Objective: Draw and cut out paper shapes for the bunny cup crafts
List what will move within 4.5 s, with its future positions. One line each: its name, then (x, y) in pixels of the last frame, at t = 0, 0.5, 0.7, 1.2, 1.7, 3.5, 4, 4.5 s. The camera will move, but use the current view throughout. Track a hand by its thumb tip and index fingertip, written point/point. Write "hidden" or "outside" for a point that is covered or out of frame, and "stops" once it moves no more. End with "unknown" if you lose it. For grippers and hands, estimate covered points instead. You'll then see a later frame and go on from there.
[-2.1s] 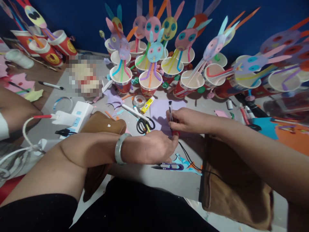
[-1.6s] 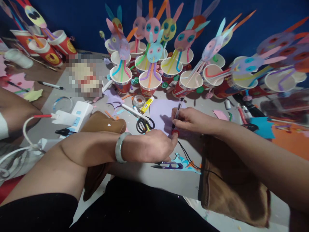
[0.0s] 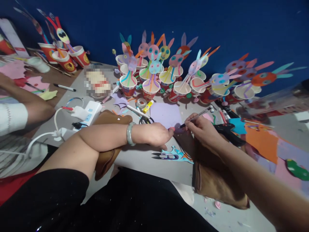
black and clear pen: (194, 118) (184, 127) (179, 126) (177, 128) (175, 127) (176, 124) (177, 123) (175, 126)
brown cushion: (110, 139) (110, 139) (110, 139) (110, 139) (110, 139) hidden (95, 138) (98, 139)
left hand: (165, 147)/(173, 129) (167, 137)/(169, 132) (168, 124)/(168, 125) (171, 113)/(170, 114) (134, 134)/(138, 128) unknown
right hand: (183, 121)/(186, 126) (177, 133)/(174, 127) (172, 131)/(169, 126) (170, 129)/(169, 125) (169, 129)/(168, 124) (170, 129)/(168, 124) (171, 130)/(167, 125) (169, 131)/(166, 126)

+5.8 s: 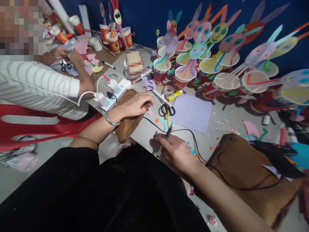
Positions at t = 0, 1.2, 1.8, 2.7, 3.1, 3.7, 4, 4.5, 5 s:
black and clear pen: (165, 139) (209, 131) (211, 135) (212, 134) (212, 134) stops
left hand: (144, 106)/(152, 107) (151, 119)/(151, 120) (164, 91)/(168, 92) (151, 89)/(153, 89) (161, 86)/(162, 88) (164, 85)/(162, 87) (163, 85)/(163, 84) (163, 86)/(163, 87) (153, 121)/(150, 123)
right hand: (163, 143)/(155, 140) (204, 136)/(203, 130) (206, 138)/(204, 134) (205, 137)/(203, 133) stops

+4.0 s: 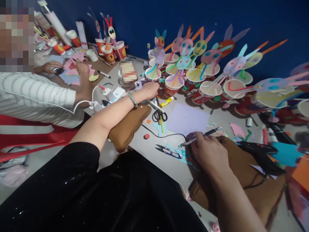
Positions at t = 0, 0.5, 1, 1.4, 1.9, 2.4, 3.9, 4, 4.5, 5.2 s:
black and clear pen: (201, 137) (202, 137) (201, 136) (202, 136) (170, 148) (151, 147) (197, 150) (201, 150) (209, 139) (220, 131)
small red bottle cap: (146, 136) (146, 136) (146, 136) (146, 136) (146, 136) (146, 137) hidden hidden hidden (219, 127)
left hand: (156, 93)/(156, 91) (155, 93)/(156, 94) (147, 127)/(144, 129) (146, 130)/(144, 132) (146, 131)/(148, 124) (143, 129)/(140, 127) (148, 133)/(147, 134) (149, 132)/(148, 133) (204, 136)/(196, 127) (181, 113)/(183, 114)
right hand: (195, 140)/(195, 137) (196, 141)/(196, 136) (195, 140)/(195, 136) (198, 141)/(196, 134) (170, 152)/(162, 144) (153, 151)/(144, 142) (195, 155)/(182, 144) (197, 156)/(185, 144) (191, 138)/(193, 132) (222, 128)/(222, 127)

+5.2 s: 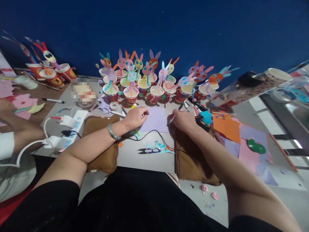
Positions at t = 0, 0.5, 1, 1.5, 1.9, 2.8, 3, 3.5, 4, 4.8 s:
black and clear pen: (174, 118) (173, 121) (172, 124) stops
lilac paper sheet: (154, 120) (154, 120) (154, 120) (154, 120) (154, 120) (156, 118) (156, 109) (143, 78) (148, 84) (150, 87)
black-handled scissors: (129, 122) (129, 122) (129, 122) (129, 122) (129, 122) (129, 122) (129, 122) (129, 122) (129, 122) (138, 121)
left hand: (146, 115)/(147, 116) (141, 112)/(145, 109) (140, 109)/(143, 107) (146, 119)/(144, 113) (145, 119)/(145, 114) (143, 115)/(148, 108) (143, 109)/(146, 104) (132, 88)/(131, 85) (136, 91)/(136, 86) (139, 90)/(137, 89)
right hand: (174, 116)/(174, 115) (165, 130)/(164, 127) (174, 125)/(171, 121) (175, 122)/(173, 119) (171, 125)/(171, 123) (158, 153)/(159, 153) (162, 154)/(162, 153) (165, 150)/(166, 151) (152, 140)/(153, 141) (139, 123)/(144, 122)

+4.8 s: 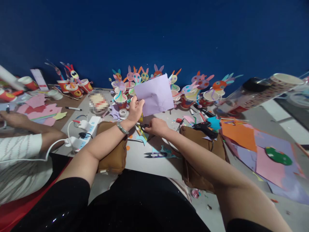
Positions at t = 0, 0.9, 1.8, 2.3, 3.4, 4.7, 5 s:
lilac paper sheet: (154, 95) (162, 92) (178, 102) (170, 105) (168, 100) (166, 99) (165, 99)
black-handled scissors: (144, 126) (195, 109) (199, 113) (191, 115) (177, 119) stops
left hand: (145, 98)/(144, 98) (149, 98)/(150, 94) (178, 127)/(179, 119) (173, 113)/(170, 111) (171, 114)/(170, 114) (171, 112)/(170, 110) (171, 113)/(169, 111)
right hand: (145, 128)/(150, 128) (181, 118)/(179, 118) (183, 116)/(183, 119) (177, 122)/(178, 125) (175, 131)/(172, 132) (175, 130)/(175, 134) (175, 130)/(176, 135)

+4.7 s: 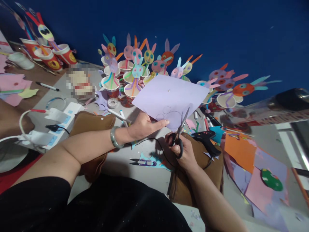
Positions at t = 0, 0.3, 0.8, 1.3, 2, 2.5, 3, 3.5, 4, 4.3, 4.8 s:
lilac paper sheet: (170, 100) (170, 99) (170, 99) (170, 98) (172, 99) (172, 100) (173, 103) (172, 103) (169, 103) (169, 104) (170, 107)
left hand: (174, 121)/(173, 115) (173, 122)/(170, 116) (171, 120)/(168, 114) (169, 119)/(166, 114) (170, 120)/(167, 113) (168, 118)/(167, 107) (170, 122)/(167, 112) (168, 119)/(164, 104) (166, 122)/(165, 107) (165, 124)/(165, 109) (164, 121)/(167, 104)

